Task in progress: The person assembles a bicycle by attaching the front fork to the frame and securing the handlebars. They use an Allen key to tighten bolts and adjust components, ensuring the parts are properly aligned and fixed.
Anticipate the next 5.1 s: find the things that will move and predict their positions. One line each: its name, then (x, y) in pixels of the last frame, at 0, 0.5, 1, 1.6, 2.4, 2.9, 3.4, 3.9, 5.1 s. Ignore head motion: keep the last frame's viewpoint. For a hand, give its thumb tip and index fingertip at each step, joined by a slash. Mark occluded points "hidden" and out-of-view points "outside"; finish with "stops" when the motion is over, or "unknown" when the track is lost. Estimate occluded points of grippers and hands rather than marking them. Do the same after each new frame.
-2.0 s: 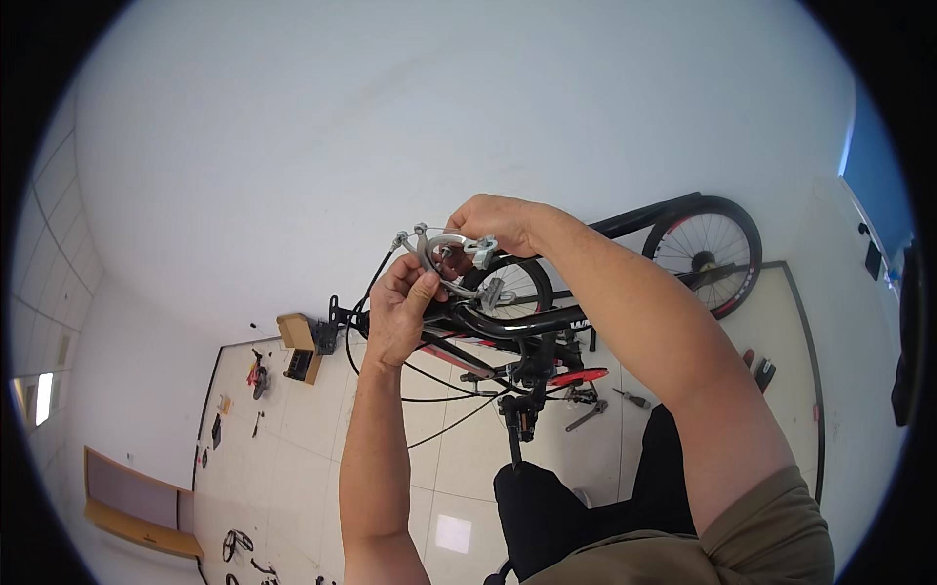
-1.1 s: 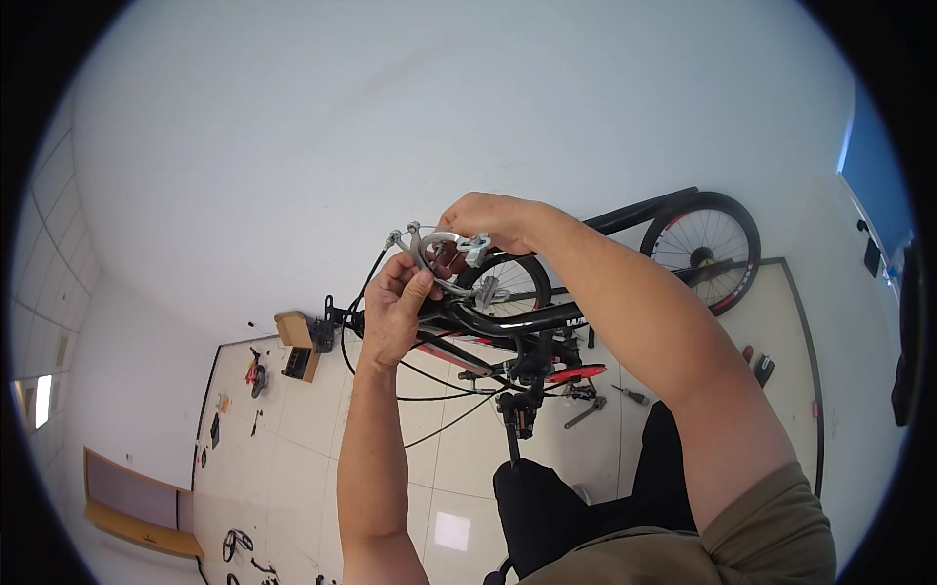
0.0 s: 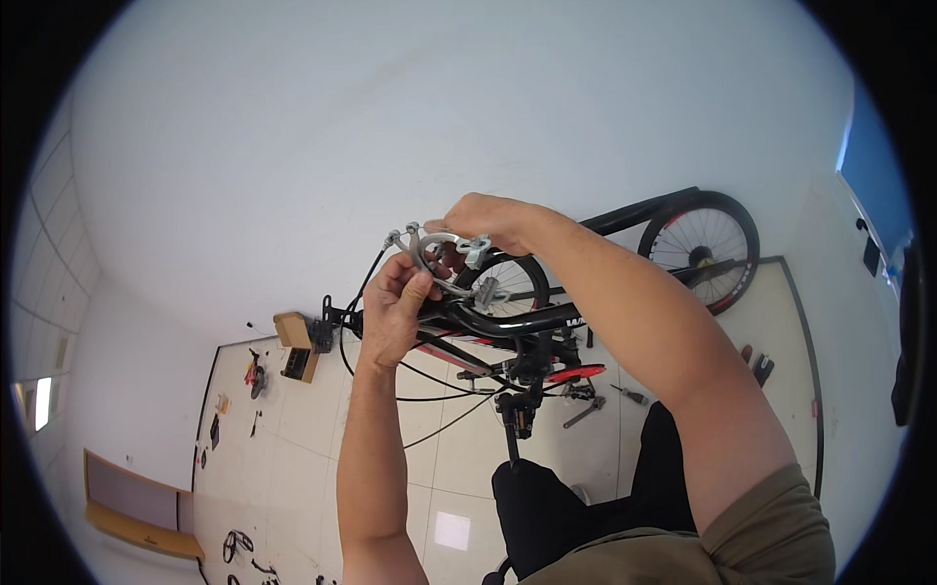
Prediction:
silver brake caliper: (436, 260) (432, 262) (433, 261) (436, 262) (437, 259) (437, 259) (438, 258) (441, 256) (464, 240)
right hand: (433, 235)/(438, 247) (430, 235)/(437, 248) (432, 235)/(436, 252) (429, 236)/(438, 250) (435, 241)/(432, 242) (438, 244)/(431, 244) (440, 246)/(431, 246) (442, 242)/(439, 243) (532, 233)/(526, 225)

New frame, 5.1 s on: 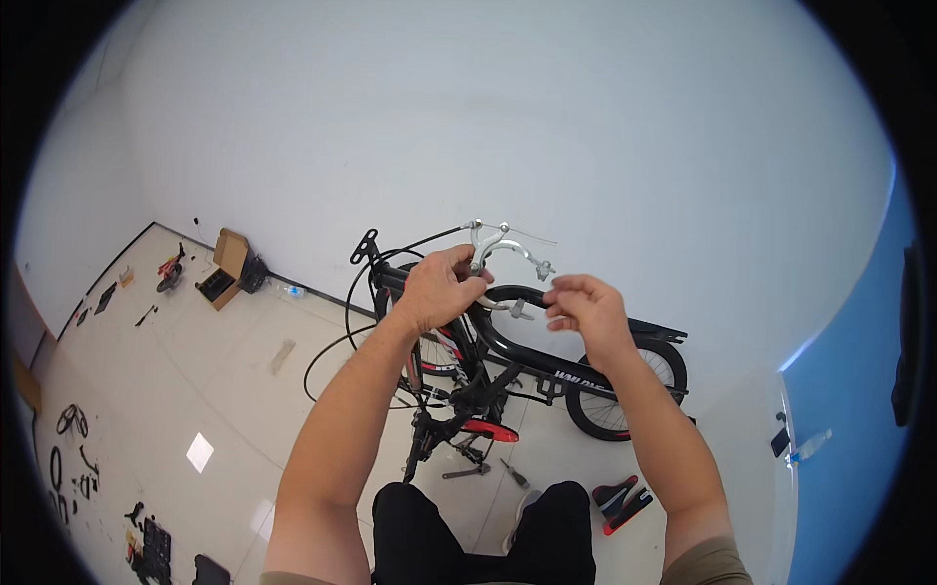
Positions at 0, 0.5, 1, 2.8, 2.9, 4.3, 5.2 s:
silver brake caliper: (498, 266) (499, 260) (496, 259) (465, 367) (473, 373) (484, 401) (484, 401)
black bicycle front fork: (553, 339) (553, 339) (557, 328) (569, 344) (569, 345) (593, 349) (575, 351)
black and red bicycle frame: (466, 351) (466, 351) (466, 351) (445, 339) (447, 338) (488, 360) (468, 361)
left hand: (487, 280)/(481, 272) (479, 284)/(482, 262) (490, 272)/(469, 274) (424, 369)/(424, 357) (443, 356)/(445, 347) (512, 261)/(506, 260) (504, 268)/(500, 267)
right hand: (558, 292)/(552, 283) (526, 322)/(529, 293) (543, 371)/(546, 343) (553, 373)/(555, 369) (553, 374)/(556, 368) (594, 377)/(584, 331) (588, 395)/(581, 317)

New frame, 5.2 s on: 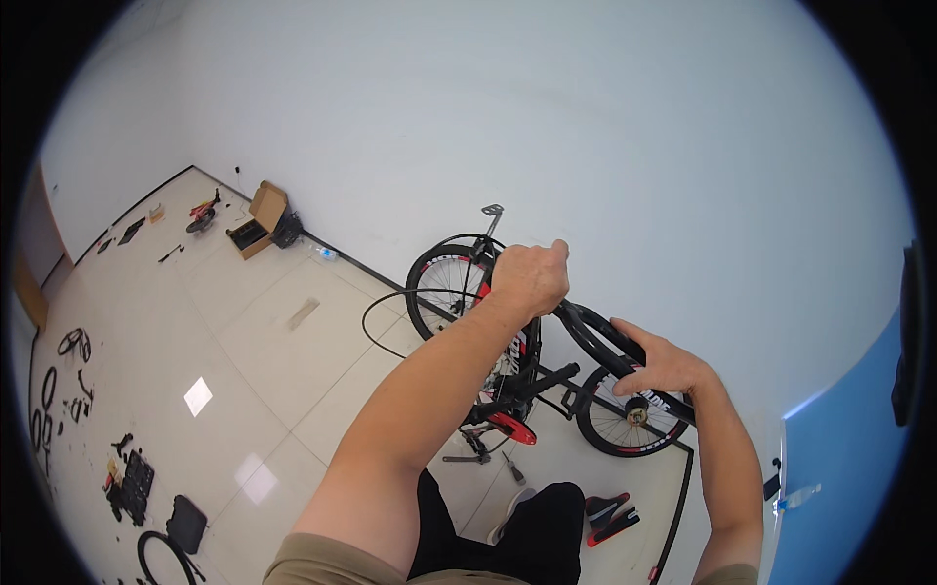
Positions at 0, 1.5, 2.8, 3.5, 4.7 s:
black bicycle front fork: (615, 351) (636, 359) (635, 368) stops
left hand: (558, 264)/(553, 263) (583, 278)/(574, 276) (520, 265)/(519, 249) (520, 235)/(505, 256) (524, 238)/(507, 261)
right hand: (617, 395)/(618, 324) (597, 377)/(609, 297) (599, 395)/(597, 313) (591, 392)/(586, 316) (586, 391)/(585, 313)

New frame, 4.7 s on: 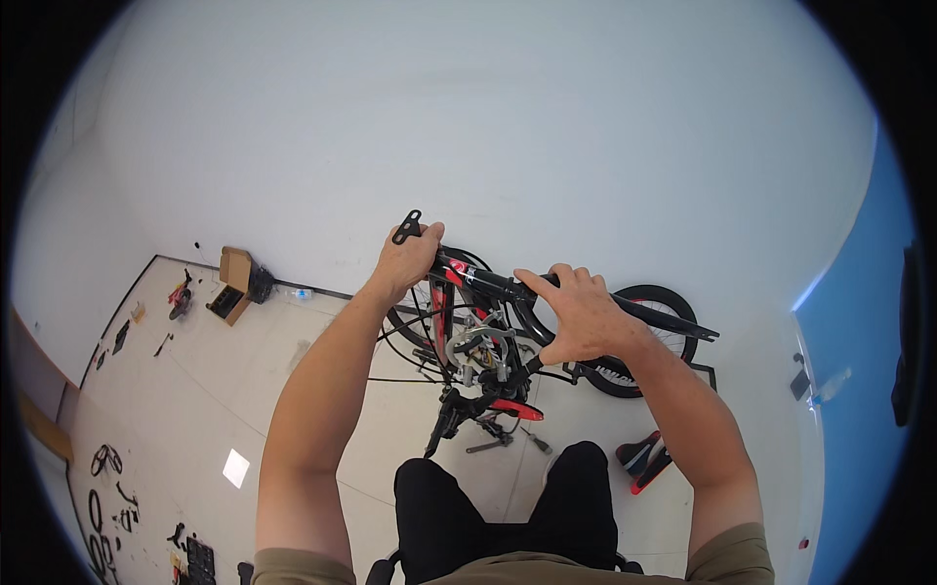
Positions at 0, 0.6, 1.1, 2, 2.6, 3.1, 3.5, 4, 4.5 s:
black bicycle front fork: (593, 319) (595, 338) (595, 336) (589, 312) (591, 313) (587, 321) (588, 335) (598, 314) (598, 312)
left hand: (445, 224)/(438, 251) (439, 227)/(437, 252) (439, 222)/(436, 249) (434, 227)/(434, 247) (431, 211)/(426, 244) (426, 210)/(421, 246) (434, 210)/(426, 244) stops
right hand: (554, 351)/(528, 275) (539, 336)/(553, 280) (540, 357)/(549, 274) (553, 347)/(536, 274) (559, 343)/(532, 271) (563, 351)/(533, 276) (559, 356)/(532, 285) (566, 346)/(538, 274) (562, 342)/(541, 274)

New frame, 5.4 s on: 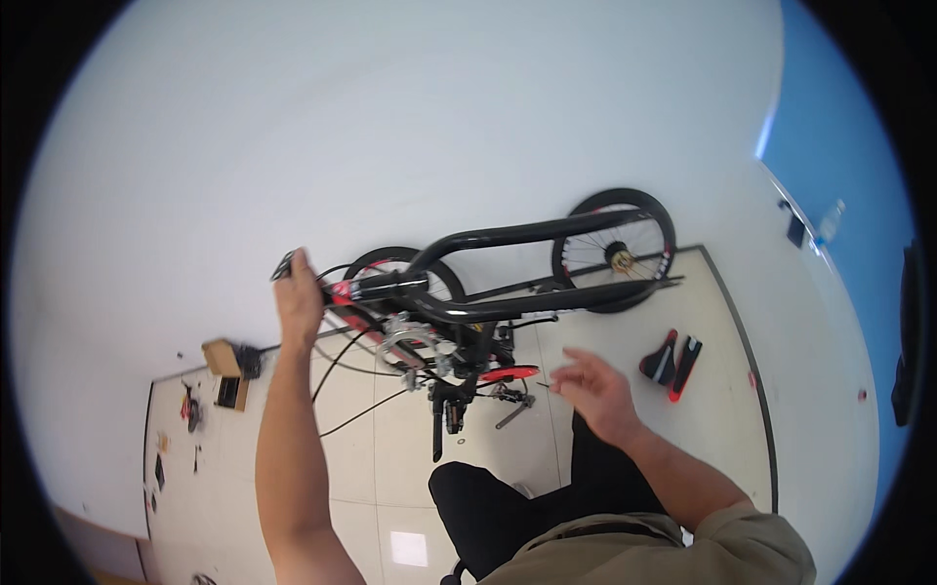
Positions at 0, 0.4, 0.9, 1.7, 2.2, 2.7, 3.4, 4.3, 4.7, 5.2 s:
black bicycle front fork: (520, 271) (526, 285) (508, 314) (472, 388) (453, 367) (438, 326) (440, 329) (428, 342) (432, 341) (458, 336)
black and red bicycle frame: (410, 329) (403, 326) (394, 338) (407, 350) (412, 339) (370, 309) (373, 315) (377, 327) (383, 323) (409, 339)
left hand: (297, 250)/(315, 282) (297, 248)/(317, 284) (299, 251)/(318, 289) (295, 301)/(271, 292) (311, 262)/(266, 272) (402, 356)/(431, 338) (402, 369)/(425, 345) (419, 400)/(428, 388) (425, 395)/(433, 389) (368, 395)/(352, 375)
right hand: (565, 388)/(564, 357) (644, 311)/(621, 295) (612, 361)/(598, 358) (523, 493)/(517, 465) (488, 450)/(486, 432) (462, 418)/(462, 396) (492, 348)/(482, 346) (492, 368)/(471, 363) (505, 359)/(469, 356) (526, 333)/(522, 337)

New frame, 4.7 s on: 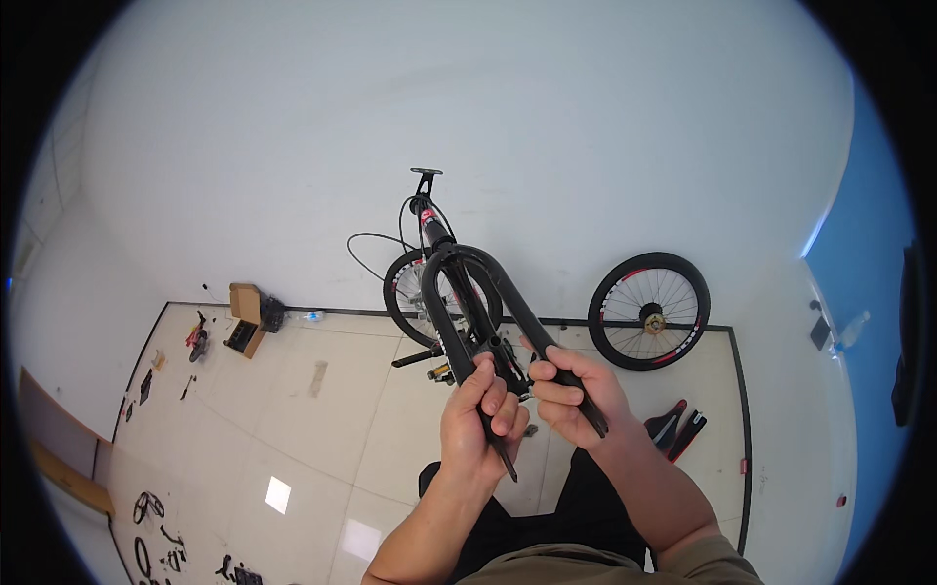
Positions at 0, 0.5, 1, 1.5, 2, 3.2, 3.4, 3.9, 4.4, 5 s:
black bicycle front fork: (490, 325) (516, 329) (551, 325) (571, 328) (571, 276) (554, 225) (547, 225) (548, 228) (565, 236) (576, 236)
black and red bicycle frame: (464, 290) (481, 311) (462, 303) (461, 302) (470, 304) (463, 293) (460, 295) (461, 296) (461, 288) (466, 285)
left hand: (481, 361)/(489, 358) (425, 350)/(409, 332) (431, 232)/(398, 207) (419, 217)/(411, 225) (398, 203)/(388, 209) (391, 207)/(383, 218) (391, 205)/(383, 217) (390, 207)/(382, 217) (396, 213)/(386, 217) (403, 208)/(395, 216)
right hand: (556, 351)/(527, 340) (579, 334)/(575, 336) (627, 334)/(594, 325) (654, 303)/(620, 315) (542, 446)/(537, 447) (529, 469)/(525, 464) (533, 469)/(529, 465) stops

